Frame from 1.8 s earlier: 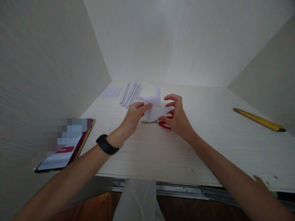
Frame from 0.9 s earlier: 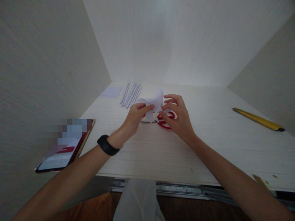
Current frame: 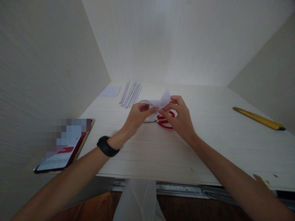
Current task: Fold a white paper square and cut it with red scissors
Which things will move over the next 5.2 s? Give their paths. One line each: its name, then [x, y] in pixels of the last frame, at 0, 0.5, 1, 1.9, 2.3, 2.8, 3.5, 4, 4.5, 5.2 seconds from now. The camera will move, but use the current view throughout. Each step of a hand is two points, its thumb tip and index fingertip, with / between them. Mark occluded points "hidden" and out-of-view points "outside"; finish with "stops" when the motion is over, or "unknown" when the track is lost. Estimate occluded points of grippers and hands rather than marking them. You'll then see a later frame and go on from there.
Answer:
white paper square: [157, 105] [157, 105] [158, 107] [158, 115] [160, 118] [159, 105] [158, 114] [160, 119] [163, 124] [160, 125]
left hand: [161, 108]/[159, 107] [160, 109]/[157, 108] [159, 111]/[157, 109] [164, 116]/[161, 111] [164, 116]/[161, 113] [160, 110]/[157, 105] [156, 114]/[158, 109] [158, 117]/[160, 113] [162, 114]/[162, 110] [161, 110]/[159, 113]
right hand: [160, 111]/[163, 114] [159, 111]/[164, 115] [158, 114]/[160, 105] [164, 115]/[163, 113] [163, 117]/[162, 115] [161, 109]/[163, 104] [165, 107]/[166, 101] [166, 108]/[165, 102] [163, 109]/[163, 110] [163, 109]/[162, 111]

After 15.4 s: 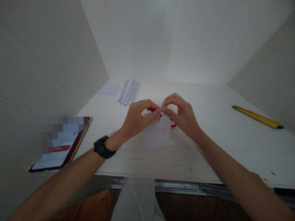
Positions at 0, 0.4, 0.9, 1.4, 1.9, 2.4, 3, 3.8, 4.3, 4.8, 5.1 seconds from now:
white paper square: [158, 130] [157, 130] [155, 126] [155, 127] [152, 118] [149, 114] [150, 110] [151, 110] [152, 112] [151, 114] [151, 115]
red-handled scissors: [171, 123] [171, 123] [171, 123] [171, 123] [171, 123] [161, 118] [174, 96] [170, 103] [165, 107] stops
left hand: [160, 110]/[160, 113] [160, 109]/[159, 113] [163, 109]/[160, 109] [160, 108]/[158, 110] [154, 100]/[153, 102] [151, 93]/[149, 97] [149, 92]/[146, 96] [150, 98]/[151, 98] [152, 100]/[154, 99] stops
right hand: [161, 108]/[163, 110] [163, 106]/[164, 109] [160, 108]/[163, 110] [160, 108]/[163, 110] [166, 103]/[164, 105] [164, 120]/[161, 115] [169, 102]/[175, 97] [160, 114]/[171, 109] [159, 114]/[170, 112] [161, 113]/[169, 111] [161, 112]/[169, 111]

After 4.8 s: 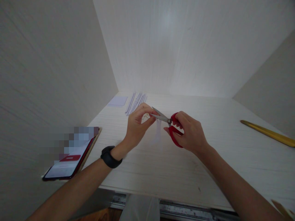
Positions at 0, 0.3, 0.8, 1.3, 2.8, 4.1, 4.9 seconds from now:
white paper square: [157, 129] [157, 130] [157, 130] [158, 131] [162, 141] [165, 140] [162, 142]
red-handled scissors: [170, 122] [170, 122] [170, 122] [175, 118] [177, 139] stops
left hand: [158, 116]/[159, 116] [158, 116]/[158, 116] [159, 115]/[158, 116] [158, 113]/[157, 116] [163, 122]/[161, 123] [166, 124]/[166, 122] [164, 121]/[161, 124]
right hand: [166, 127]/[174, 126] [166, 126]/[174, 126] [166, 125]/[174, 125] [168, 119]/[178, 124] [166, 119]/[166, 123] [164, 124]/[165, 125] [163, 126]/[164, 126]

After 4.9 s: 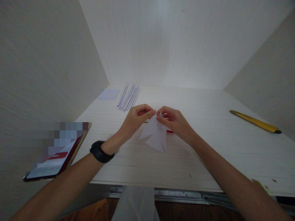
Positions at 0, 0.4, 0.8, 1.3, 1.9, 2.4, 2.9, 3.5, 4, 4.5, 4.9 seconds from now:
white paper square: [155, 133] [155, 130] [157, 126] [155, 118] [155, 118] [156, 123] [157, 126] [158, 129] [158, 129] [157, 132] [157, 132]
left hand: [157, 112]/[154, 115] [157, 113]/[156, 113] [160, 121]/[159, 120] [155, 114]/[154, 111] [158, 116]/[156, 110] [157, 118]/[154, 113] [157, 113]/[156, 114] [159, 116]/[158, 117] stops
right hand: [156, 117]/[157, 118] [158, 115]/[160, 116] [160, 112]/[162, 113] [169, 102]/[162, 109] [163, 110]/[163, 112] [160, 113]/[161, 113] [160, 114]/[161, 115] [158, 116]/[158, 114] [161, 110]/[162, 112] [160, 113]/[161, 113] [161, 113]/[160, 115]

